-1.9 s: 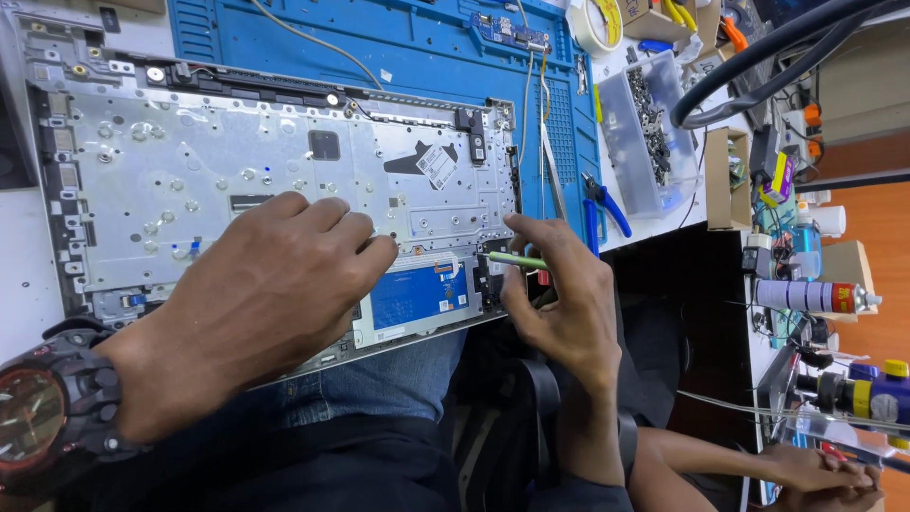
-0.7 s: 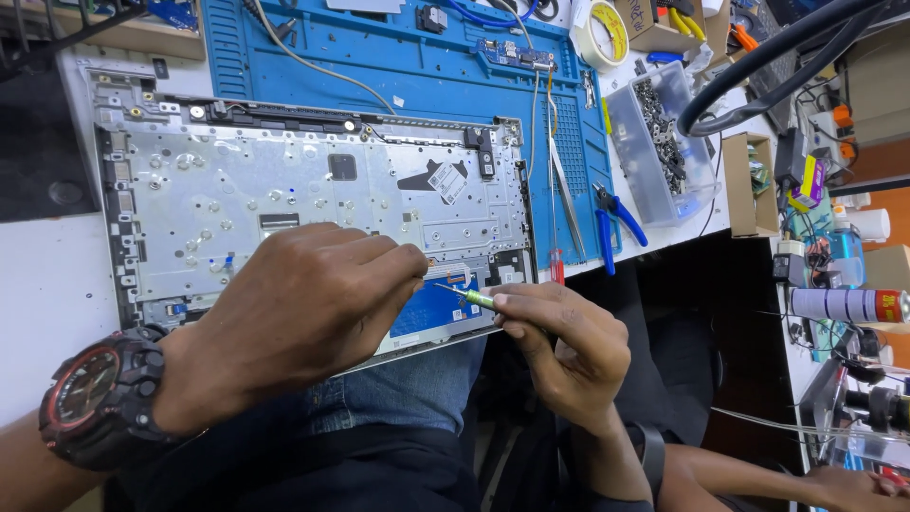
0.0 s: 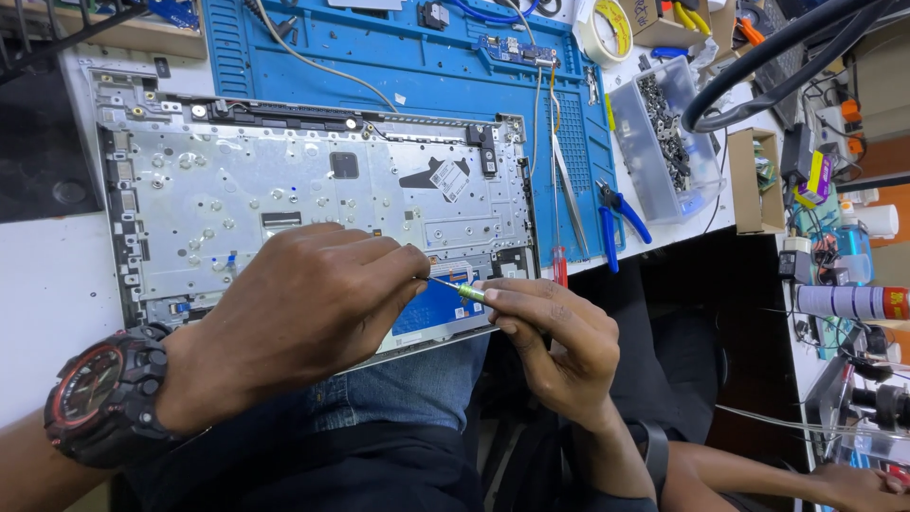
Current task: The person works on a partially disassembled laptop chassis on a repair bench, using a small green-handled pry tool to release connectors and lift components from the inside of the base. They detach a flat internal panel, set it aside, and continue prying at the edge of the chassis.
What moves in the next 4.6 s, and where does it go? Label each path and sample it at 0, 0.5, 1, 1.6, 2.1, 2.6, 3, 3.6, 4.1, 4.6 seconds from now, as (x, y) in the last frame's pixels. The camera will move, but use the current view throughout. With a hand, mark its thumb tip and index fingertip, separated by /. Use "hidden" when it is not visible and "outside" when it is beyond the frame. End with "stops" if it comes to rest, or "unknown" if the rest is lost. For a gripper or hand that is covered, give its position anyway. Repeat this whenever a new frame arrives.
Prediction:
small green-handled screwdriver: (472, 293) (471, 294) (481, 295) (515, 325) (522, 318) (510, 316) (505, 307) (549, 287) (547, 297) (534, 318)
left hand: (420, 289)/(417, 281) (421, 295)/(416, 286) (416, 287)/(411, 284) (435, 102)/(415, 120) (358, 35)/(355, 54) (374, 20)/(365, 35) outside/(364, 15) outside/(377, 33) (432, 363)/(438, 329) (364, 359)/(372, 328)
right hand: (503, 320)/(490, 299) (498, 321)/(485, 303) (507, 320)/(500, 306) (541, 350)/(530, 334) (546, 342)/(532, 328) (532, 340)/(520, 324) (530, 327)/(516, 315) (568, 307)/(566, 294) (569, 309)/(563, 298) (553, 323)/(546, 317)

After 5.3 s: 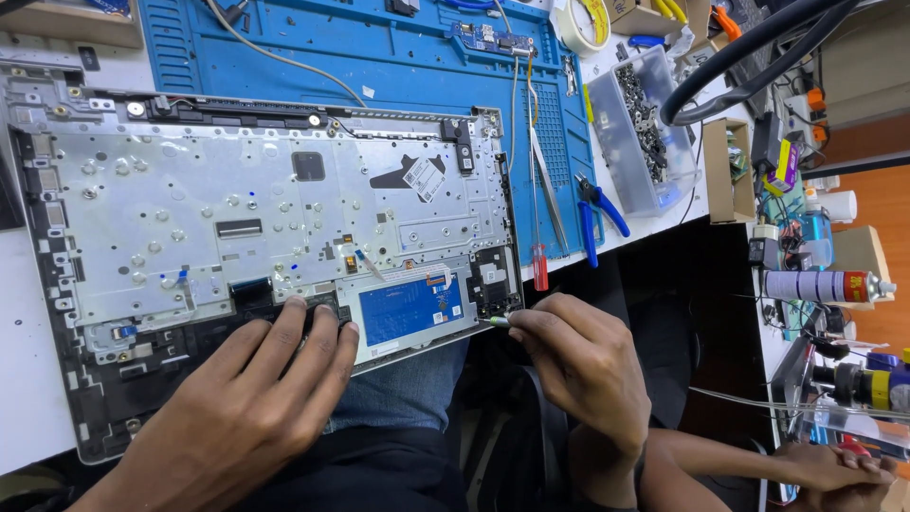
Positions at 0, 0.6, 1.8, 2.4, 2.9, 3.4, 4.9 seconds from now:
small green-handled screwdriver: (499, 321) (503, 322) (496, 324) (505, 324) (512, 327) (440, 391) (505, 366)
left hand: (324, 376)/(347, 334) (329, 371)/(348, 327) (326, 368)/(346, 331) (323, 365)/(346, 329) (316, 367)/(345, 331) (381, 419)/(374, 372) (408, 201)/(399, 187)
right hand: (512, 328)/(512, 320) (493, 329)/(540, 356) (510, 334)/(489, 305) (495, 334)/(503, 303) (518, 333)/(510, 317) (470, 399)/(463, 395) (493, 378)/(508, 361)

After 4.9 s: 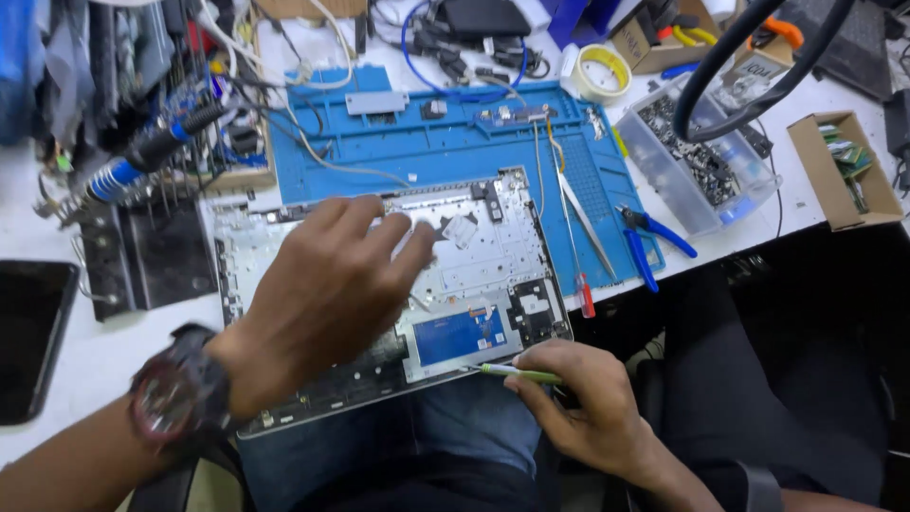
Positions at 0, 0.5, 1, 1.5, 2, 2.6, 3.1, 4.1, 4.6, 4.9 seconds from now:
small green-handled screwdriver: (518, 373) (499, 371) (491, 362) (486, 370) (477, 365) (465, 365) (471, 380) (478, 369) (482, 363) (493, 371)
left hand: (420, 247)/(415, 238) (408, 386)/(423, 364) (405, 378)/(419, 358) (405, 377)/(416, 355) (401, 374)/(414, 357) (416, 373)/(417, 358) (415, 371)/(417, 357) (422, 388)/(478, 330) (478, 370)/(493, 336) (454, 369)/(489, 367)
right hand: (509, 383)/(519, 368) (487, 383)/(491, 366) (472, 371)/(480, 360) (463, 385)/(472, 368) (469, 377)/(469, 348) (470, 374)/(475, 354) (480, 384)/(465, 369) (489, 375)/(473, 376) (477, 402)/(479, 368) (489, 376)/(495, 383)

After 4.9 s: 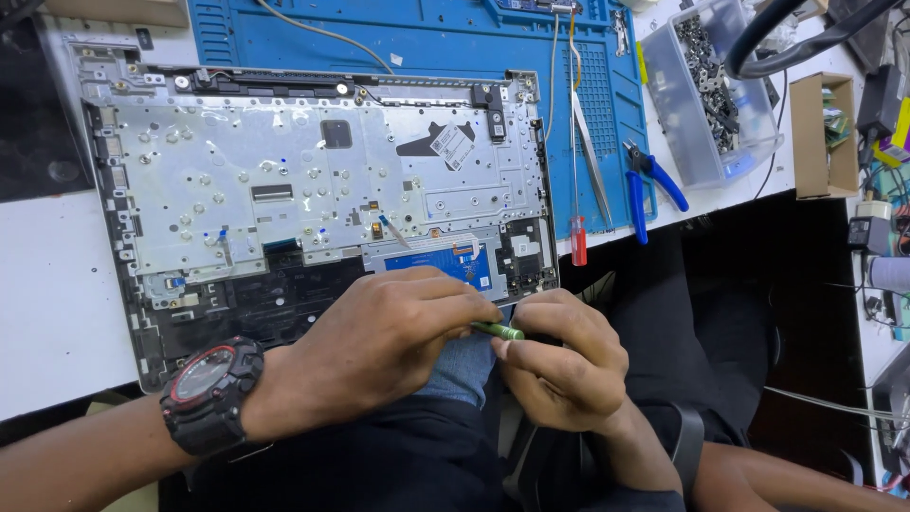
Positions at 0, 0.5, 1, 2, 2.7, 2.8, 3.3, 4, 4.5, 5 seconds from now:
small green-handled screwdriver: (502, 331) (482, 326) (505, 326) (519, 329) (547, 338) (553, 332) (581, 270) (536, 240) (529, 235) (530, 233)
left hand: (448, 321)/(492, 323) (462, 323)/(482, 327) (411, 310)/(449, 295) (447, 309)/(425, 315) outside outside (403, 340)/(401, 298) (388, 326)/(379, 292) stops
right hand: (495, 335)/(507, 348) (493, 340)/(490, 336) (488, 330)/(487, 322) (524, 338)/(518, 326) (539, 343)/(535, 340) (543, 339)/(539, 332) (587, 284)/(583, 262) (567, 251)/(550, 235) (565, 248)/(541, 229) (556, 239)/(537, 228)

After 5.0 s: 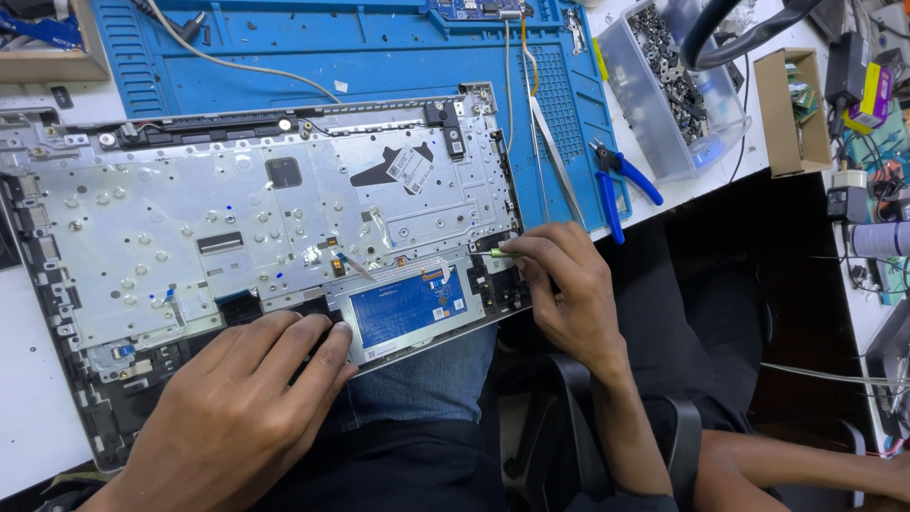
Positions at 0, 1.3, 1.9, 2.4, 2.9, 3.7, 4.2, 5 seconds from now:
left hand: (353, 368)/(340, 336) (349, 362)/(336, 327) (349, 366)/(338, 316) (349, 366)/(336, 317) (346, 368)/(335, 318) (347, 369)/(337, 317) (344, 369)/(336, 318) (361, 378)/(352, 280)
right hand: (525, 256)/(504, 247) (533, 247)/(502, 240) (533, 247)/(501, 235) (530, 247)/(506, 240) (533, 246)/(501, 234) (541, 242)/(503, 234) (537, 237)/(495, 226) (510, 236)/(491, 234)

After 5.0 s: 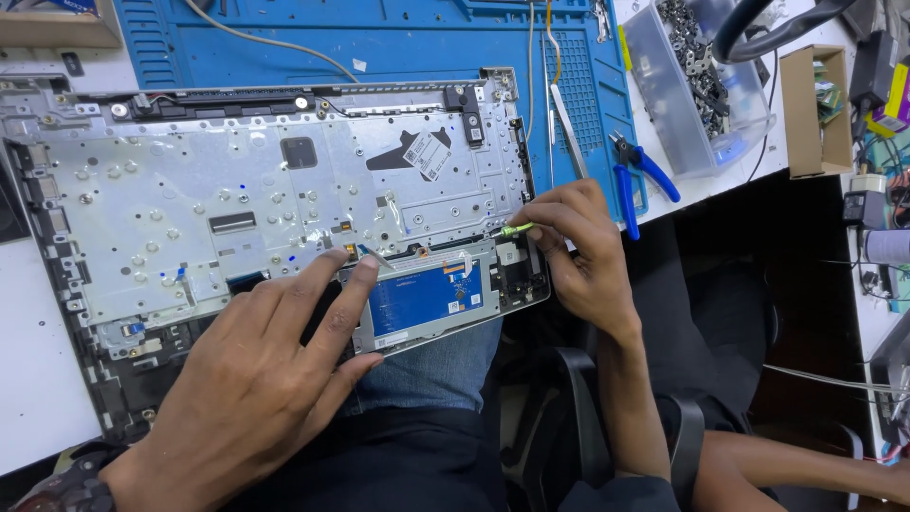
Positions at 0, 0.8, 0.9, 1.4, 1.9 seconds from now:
small green-handled screwdriver: (515, 229) (614, 225) (630, 253) (525, 408) (524, 340)
touchpad panel with blue circuit board: (424, 297) (400, 291) (371, 278) (399, 339) (399, 350)
left hand: (378, 364)/(373, 264) (289, 294)/(262, 230) (245, 284)/(223, 223) (287, 328)/(282, 299) (320, 387)/(319, 380)
right hand: (532, 226)/(513, 224) (617, 234)/(603, 207) (589, 262)/(606, 225) (506, 342)/(488, 339) (460, 345)/(447, 341)

